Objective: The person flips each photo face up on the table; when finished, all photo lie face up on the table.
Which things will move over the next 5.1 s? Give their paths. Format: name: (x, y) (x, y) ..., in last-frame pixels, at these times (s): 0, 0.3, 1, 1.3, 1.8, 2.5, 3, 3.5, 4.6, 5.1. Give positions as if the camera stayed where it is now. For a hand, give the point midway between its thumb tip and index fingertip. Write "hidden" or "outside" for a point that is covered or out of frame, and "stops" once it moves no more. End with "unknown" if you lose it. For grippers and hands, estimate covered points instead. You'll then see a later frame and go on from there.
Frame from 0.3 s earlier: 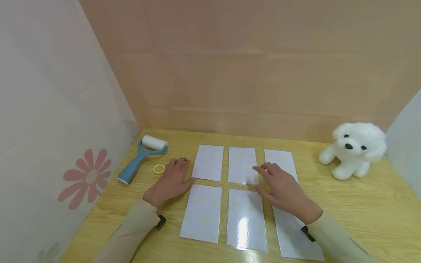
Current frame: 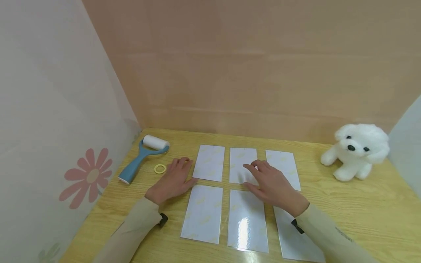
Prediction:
sunset car photo: (209, 163) (209, 163) (209, 163) (209, 163) (209, 163) (209, 162) (210, 158) (213, 157) (219, 157) (221, 155)
left hand: (197, 172) (199, 172) (200, 169) (200, 170) (200, 169) (201, 165) (201, 153) (207, 150) (218, 157) (223, 161)
right hand: (249, 178) (239, 175) (225, 171) (225, 172) (225, 174) (224, 174) (223, 172) (221, 164) (227, 155) (228, 153)

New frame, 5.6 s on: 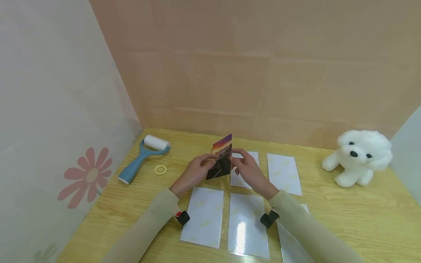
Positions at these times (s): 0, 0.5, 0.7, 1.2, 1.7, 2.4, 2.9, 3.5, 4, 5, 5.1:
sunset car photo: (220, 157) (219, 157) (219, 156) (218, 158) (217, 160) (212, 163) stops
left hand: (219, 160) (207, 158) (208, 158) (204, 157) (204, 157) (201, 158) (199, 157) (199, 157) (199, 157) (235, 171) (237, 172)
right hand: (234, 155) (236, 154) (236, 155) (236, 161) (236, 164) (229, 167) (227, 166) (226, 167) (230, 164) (265, 175) (267, 175)

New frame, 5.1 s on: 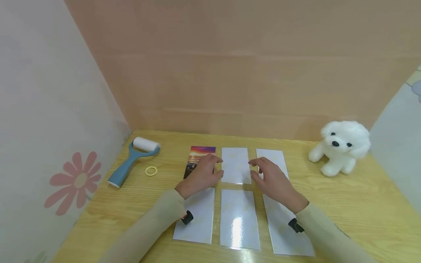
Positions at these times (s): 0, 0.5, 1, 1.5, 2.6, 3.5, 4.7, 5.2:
photo of food in a black bowl: (236, 165) (236, 165) (236, 165) (236, 165) (237, 163) (239, 160) (242, 154) (239, 153)
left hand: (226, 168) (228, 171) (228, 168) (228, 166) (225, 156) (240, 166) (237, 161) (228, 159)
right hand: (255, 170) (257, 173) (254, 173) (254, 174) (251, 173) (246, 161) (255, 150) (257, 151)

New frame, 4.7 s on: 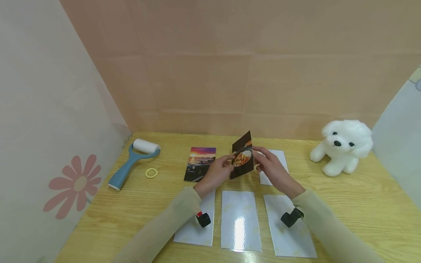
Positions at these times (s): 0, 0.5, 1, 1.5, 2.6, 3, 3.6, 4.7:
photo of food in a black bowl: (242, 156) (239, 154) (239, 155) (238, 157) (238, 160) (237, 161) (237, 164) (237, 165)
left hand: (238, 162) (229, 159) (226, 157) (225, 157) (227, 164) stops
right hand: (256, 151) (258, 152) (258, 155) (259, 159) (258, 163) (257, 164) (255, 166) (254, 168)

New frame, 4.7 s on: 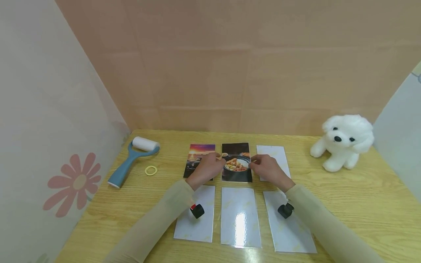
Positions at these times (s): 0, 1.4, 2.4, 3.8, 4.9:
left hand: (226, 158) (249, 167) (268, 174) (267, 165) (275, 165)
right hand: (254, 165) (266, 163) (293, 170) (291, 171) (286, 163)

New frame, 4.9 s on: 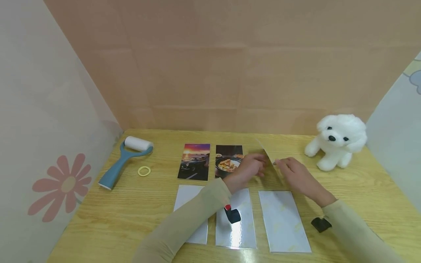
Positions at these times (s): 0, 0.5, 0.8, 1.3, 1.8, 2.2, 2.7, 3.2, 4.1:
left hand: (270, 164) (275, 167) (275, 168) (275, 168) (271, 164) (263, 170) (259, 170) (266, 172) (262, 182)
right hand: (281, 163) (282, 158) (285, 156) (290, 156) (293, 157) (295, 156) (292, 158) (288, 163) (285, 173)

